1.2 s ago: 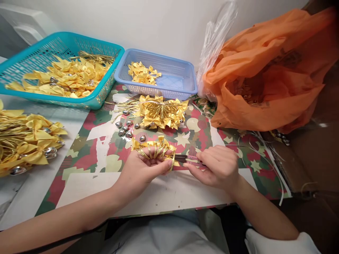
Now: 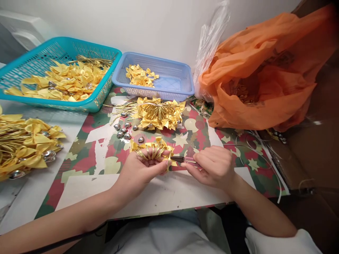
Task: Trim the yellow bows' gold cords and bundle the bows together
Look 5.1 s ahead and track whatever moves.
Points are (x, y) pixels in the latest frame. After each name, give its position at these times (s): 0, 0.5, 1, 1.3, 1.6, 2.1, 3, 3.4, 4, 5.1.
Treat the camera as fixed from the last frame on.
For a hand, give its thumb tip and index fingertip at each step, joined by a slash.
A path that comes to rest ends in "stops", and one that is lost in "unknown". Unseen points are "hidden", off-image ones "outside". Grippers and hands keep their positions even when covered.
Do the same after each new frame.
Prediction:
pink-handled thread snips: (186, 160) (198, 136) (193, 140) stops
handful of yellow bows with gold loops: (151, 151) (155, 154) (159, 158) (160, 156) (160, 160) (152, 155) (80, 110) (86, 113) (68, 114) (79, 119)
large bundle of yellow bows on a white tie: (160, 114) (160, 114) (160, 114) (160, 114) (160, 114) (160, 114) (157, 116) (155, 116) (158, 116) (151, 118)
left hand: (175, 161)/(168, 158) (171, 161)/(166, 162) (181, 170)/(174, 171) (178, 169)/(167, 169) (171, 159)/(162, 162) (144, 143)/(153, 141) (109, 113)/(99, 96) (114, 114)/(106, 101) (75, 106)/(76, 112) (101, 112)/(97, 112)
right hand: (184, 162)/(198, 167) (196, 135)/(203, 136) (177, 165)/(176, 167) (178, 158)/(179, 163) (175, 139)/(176, 144) (159, 109)/(160, 113) (168, 105)/(166, 107) (167, 104)/(160, 107) (174, 97)/(165, 103) (139, 109)/(137, 108)

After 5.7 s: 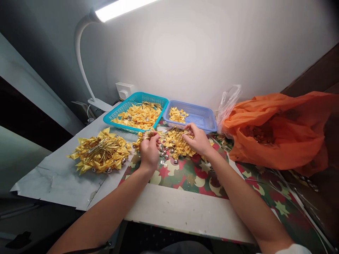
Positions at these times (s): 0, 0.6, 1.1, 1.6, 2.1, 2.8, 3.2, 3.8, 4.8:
handful of yellow bows with gold loops: (147, 138) (160, 126) (189, 143) (190, 143) (201, 153) (200, 160) (199, 162) stops
large bundle of yellow bows on a white tie: (182, 143) (192, 144) (206, 146) (208, 147) (198, 142) (190, 142) stops
left hand: (158, 137)/(157, 136) (164, 133)/(170, 114) (189, 150)/(195, 136) (191, 152)/(189, 131) (199, 160)/(206, 148) (194, 167)/(197, 158) (189, 167)/(194, 165) (190, 162)/(192, 165) (191, 159)/(190, 164)
right hand: (185, 135)/(183, 133) (204, 135)/(200, 131) (214, 138)/(210, 135) (214, 143)/(212, 141) (210, 150)/(207, 147) (206, 155)/(203, 155) (208, 156)/(205, 156) (207, 158)/(203, 158) (205, 158)/(202, 157)

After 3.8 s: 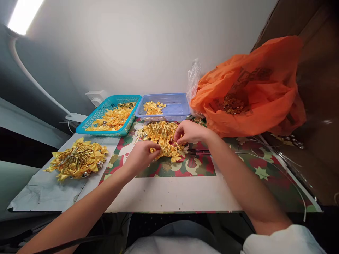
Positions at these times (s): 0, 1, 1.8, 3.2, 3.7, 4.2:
handful of yellow bows with gold loops: (169, 150) (169, 151) (162, 151) stops
large bundle of yellow bows on a white tie: (161, 133) (161, 133) (155, 136) stops
left hand: (161, 151)/(162, 154) (163, 148)/(162, 153) (157, 143)/(157, 149) (160, 146)/(160, 153) stops
right hand: (179, 144)/(176, 144) (177, 144)/(173, 144) (168, 135)/(166, 137) (150, 125)/(153, 128) stops

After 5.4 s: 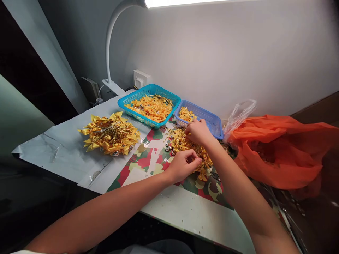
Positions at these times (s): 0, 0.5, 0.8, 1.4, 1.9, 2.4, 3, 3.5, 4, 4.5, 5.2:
large bundle of yellow bows on a white tie: (192, 147) (194, 147) (193, 146) (194, 147) (192, 147) (195, 147) (208, 150) (216, 169) (244, 171) (242, 173) (226, 165)
left hand: (202, 159)/(197, 164) (202, 159)/(198, 164) (202, 159)/(198, 164) (202, 160)/(198, 164) (202, 160)/(198, 165) (202, 158)/(198, 163) (211, 152)/(207, 157) (236, 127)/(231, 132) (252, 131)/(239, 137) (271, 128)/(266, 137) (253, 136)/(251, 135)
right hand: (188, 135)/(187, 137) (190, 131)/(187, 134) (188, 137)/(186, 136) (190, 133)/(187, 134) (189, 134)/(185, 136) (186, 128)/(187, 131) (243, 98)/(245, 99) (265, 121)/(269, 124) (266, 127)/(272, 131) (265, 121)/(276, 125) (261, 112)/(268, 116)

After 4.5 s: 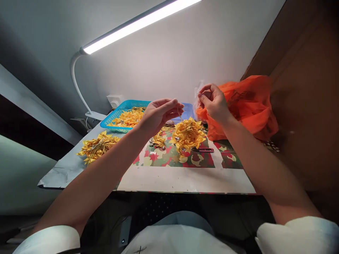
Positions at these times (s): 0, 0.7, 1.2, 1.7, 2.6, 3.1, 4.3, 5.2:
large bundle of yellow bows on a white tie: (189, 135) (184, 135) (187, 124) (185, 119) (182, 150) (184, 150) (179, 143) (181, 155)
single yellow bow with gold loop: hidden hidden hidden hidden (207, 134) (199, 122) hidden hidden
left hand: (179, 99)/(180, 106) (193, 108)/(192, 107) (197, 93)/(198, 95) (192, 84)/(193, 83) (188, 124)/(188, 125) (189, 126)/(190, 128) (173, 125)/(176, 121) (191, 139)/(195, 144)
right hand: (195, 94)/(200, 94) (186, 90)/(190, 91) (165, 148)/(171, 140) unknown

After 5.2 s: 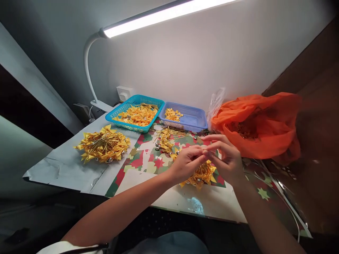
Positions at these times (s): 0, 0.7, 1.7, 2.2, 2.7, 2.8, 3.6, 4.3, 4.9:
large bundle of yellow bows on a white tie: (197, 171) (185, 163) (184, 165) (184, 164) (185, 164) (185, 164) (185, 164) (185, 163) (193, 169)
small cluster of yellow bows with bells: (165, 142) (165, 142) (162, 139) (163, 139) (164, 138) (165, 138) (164, 134) (165, 148) (215, 144)
left hand: (212, 155)/(213, 160) (208, 173)/(214, 181) (207, 172)/(213, 180) (207, 172)/(213, 179) (207, 173)/(213, 179) (207, 173)/(213, 179) (208, 173)/(213, 178) (208, 171)/(213, 178) (204, 155)/(207, 164)
right hand: (205, 151)/(203, 153) (167, 148)/(167, 145) (166, 134)/(171, 132) (169, 133)/(168, 133) (172, 132)/(166, 130) (173, 130)/(166, 129) (165, 122)/(162, 124) (159, 145)/(156, 142) (209, 138)/(212, 143)

